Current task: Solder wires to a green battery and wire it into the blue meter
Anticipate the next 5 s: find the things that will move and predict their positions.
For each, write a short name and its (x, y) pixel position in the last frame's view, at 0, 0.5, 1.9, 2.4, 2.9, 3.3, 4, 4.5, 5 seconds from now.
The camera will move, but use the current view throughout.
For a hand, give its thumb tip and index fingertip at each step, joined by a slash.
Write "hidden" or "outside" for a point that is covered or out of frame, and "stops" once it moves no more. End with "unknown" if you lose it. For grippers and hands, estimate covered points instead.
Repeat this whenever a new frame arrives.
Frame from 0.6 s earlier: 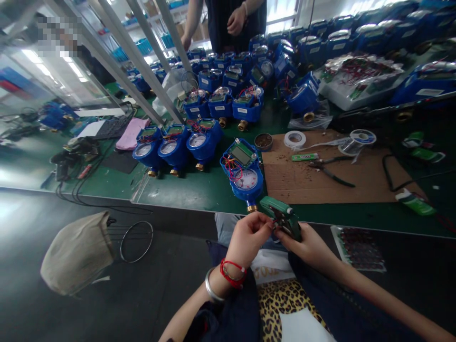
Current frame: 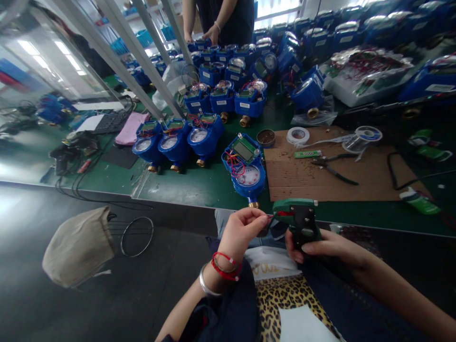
green and black wire stripper: (299, 220) (293, 223) (314, 179) (320, 185) stops
green battery with wires: (276, 231) (274, 231) (261, 221) (252, 219) (241, 217) (231, 214) (233, 243) (317, 198) (265, 157)
blue water meter: (245, 168) (245, 168) (245, 168) (245, 168) (245, 168) (245, 168) (229, 163) stops
LCD circuit board on blue holder: (244, 149) (244, 149) (244, 149) (244, 149) (244, 149) (244, 149) (229, 141) stops
left hand: (271, 217)/(267, 222) (269, 217)/(263, 221) (261, 212)/(259, 218) (262, 225)/(267, 233) (245, 213)/(251, 220) (194, 205)/(200, 210) (217, 224)/(223, 234) (295, 127)/(310, 118) (290, 157)/(290, 156)
right hand: (302, 248)/(289, 248) (297, 253)/(292, 257) (315, 190)/(322, 174) (262, 256)/(253, 254) (267, 246)/(257, 249) (286, 191)/(280, 182) (231, 171)/(239, 162) (279, 166)/(283, 152) (306, 157)/(302, 149)

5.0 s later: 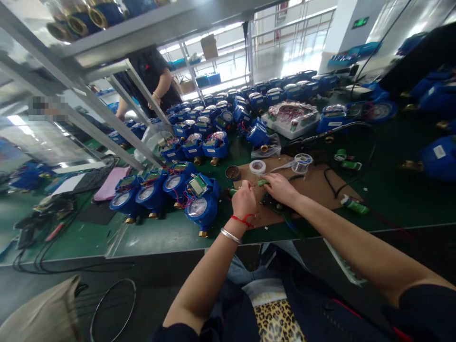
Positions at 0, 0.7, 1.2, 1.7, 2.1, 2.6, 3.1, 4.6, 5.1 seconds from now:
black soldering iron: (318, 136) (323, 136) (332, 134) (314, 157) (292, 176) (293, 175) (293, 175) (298, 171) (298, 171)
small green tube: (263, 182) (277, 179) stops
right hand: (266, 185)/(262, 179) (317, 140)/(314, 138) (329, 131)/(326, 136) (296, 158)/(299, 157) (275, 183)/(278, 181) (275, 182)/(278, 180) (275, 183)/(278, 182) (282, 175)/(285, 173) (283, 175)/(286, 173)

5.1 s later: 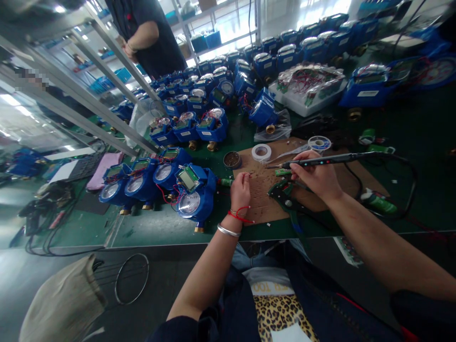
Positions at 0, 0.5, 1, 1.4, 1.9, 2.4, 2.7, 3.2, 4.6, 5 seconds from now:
green battery with wires: (226, 181) (225, 182) (226, 182) (227, 183) (227, 182) (227, 182) (227, 182) (227, 182) hidden (212, 233)
black soldering iron: (313, 161) (314, 161) (316, 161) (315, 162) (306, 164) (303, 164) (303, 164) (305, 165) (363, 103) (299, 131)
left hand: (247, 174)/(251, 178) (247, 175)/(251, 178) (248, 178)/(253, 173) (252, 178)/(255, 179) (253, 179)/(254, 182) (253, 179)/(254, 183) (253, 179)/(254, 182) (253, 179)/(254, 182) (244, 178)/(248, 174) (204, 188)/(216, 188)
right hand: (292, 166)/(296, 163) (292, 166)/(296, 164) (292, 166)/(296, 162) (290, 168)/(293, 164) (284, 172)/(287, 168) (282, 175)/(284, 170) (282, 175)/(283, 171) (284, 174)/(285, 168) (338, 100)/(334, 104) (312, 134)/(310, 134)

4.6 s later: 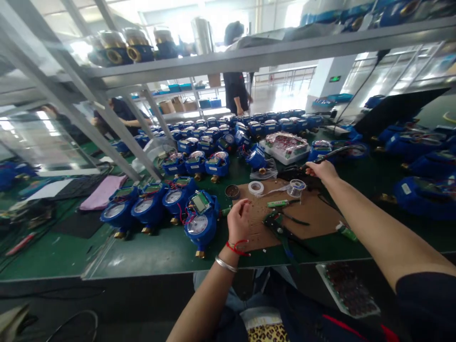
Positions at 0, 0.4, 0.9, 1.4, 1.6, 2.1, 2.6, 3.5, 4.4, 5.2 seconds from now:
green battery with wires: hidden (227, 242) (206, 299) (203, 288) (222, 307) (188, 284) (217, 285) (238, 230) hidden (250, 225)
blue water meter: (201, 219) (201, 219) (201, 219) (201, 219) (201, 219) (201, 219) (201, 219) (201, 219) (199, 227) (210, 238)
black soldering iron: (319, 162) (298, 168) stops
LCD circuit board on blue holder: (200, 201) (200, 201) (200, 201) (200, 201) (200, 201) (200, 201) (200, 201) (186, 197) (162, 225) (167, 231)
left hand: (248, 204)/(249, 201) (227, 204)/(233, 206) (190, 234)/(194, 242) (197, 292)/(201, 284) (234, 311)/(236, 303) (183, 282)/(191, 279) (215, 289)/(221, 271) (184, 206)/(185, 200) (151, 236)/(179, 220) (154, 244)/(184, 226)
right hand: (306, 158)/(305, 160) (293, 177)/(292, 177) (217, 280)/(225, 300) (219, 281)/(221, 305) (211, 284)/(212, 306) (222, 270)/(210, 260) (214, 298)/(206, 268) (237, 237)/(237, 228) (214, 210)/(213, 205) (225, 243)/(230, 222)

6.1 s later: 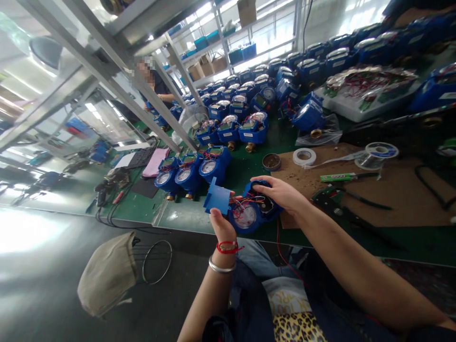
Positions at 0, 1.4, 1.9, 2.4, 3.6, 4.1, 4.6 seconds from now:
blue water meter: (253, 207) (249, 209) (248, 206) (241, 204) (249, 202) (241, 190) (242, 197)
LCD circuit board on blue holder: (218, 198) hidden (213, 192) (209, 189) hidden hidden hidden
green battery with wires: hidden hidden hidden hidden hidden (313, 281) (280, 171)
right hand: (253, 187)/(250, 181) (258, 182)/(257, 186) (274, 159)/(270, 169) (256, 180)/(247, 174) (246, 190)/(246, 198) (288, 196)/(281, 207) (254, 148)/(255, 145)

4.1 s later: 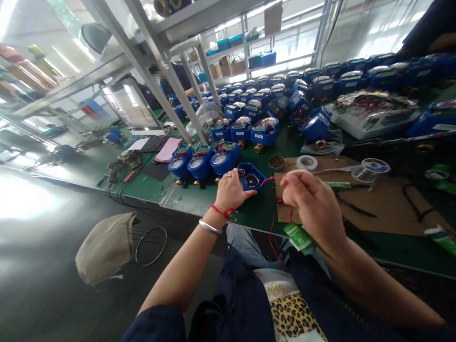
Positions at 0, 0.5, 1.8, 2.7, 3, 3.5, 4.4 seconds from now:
blue water meter: (248, 181) (249, 186) (248, 191) (247, 187) (247, 185) (244, 183) (252, 185)
green battery with wires: (299, 237) (285, 166) hidden hidden hidden hidden hidden
left hand: (255, 192)/(237, 170) (256, 202)/(242, 188) (262, 204)/(244, 171) (259, 202)/(243, 170) (256, 201)/(239, 169) (257, 196)/(236, 167) (259, 203)/(243, 172)
right hand: (290, 178)/(283, 188) (266, 144)/(267, 142) (249, 183)/(251, 182) (254, 171)/(255, 171) (258, 163)/(257, 164) (244, 171)/(248, 180) (269, 166)/(275, 182)

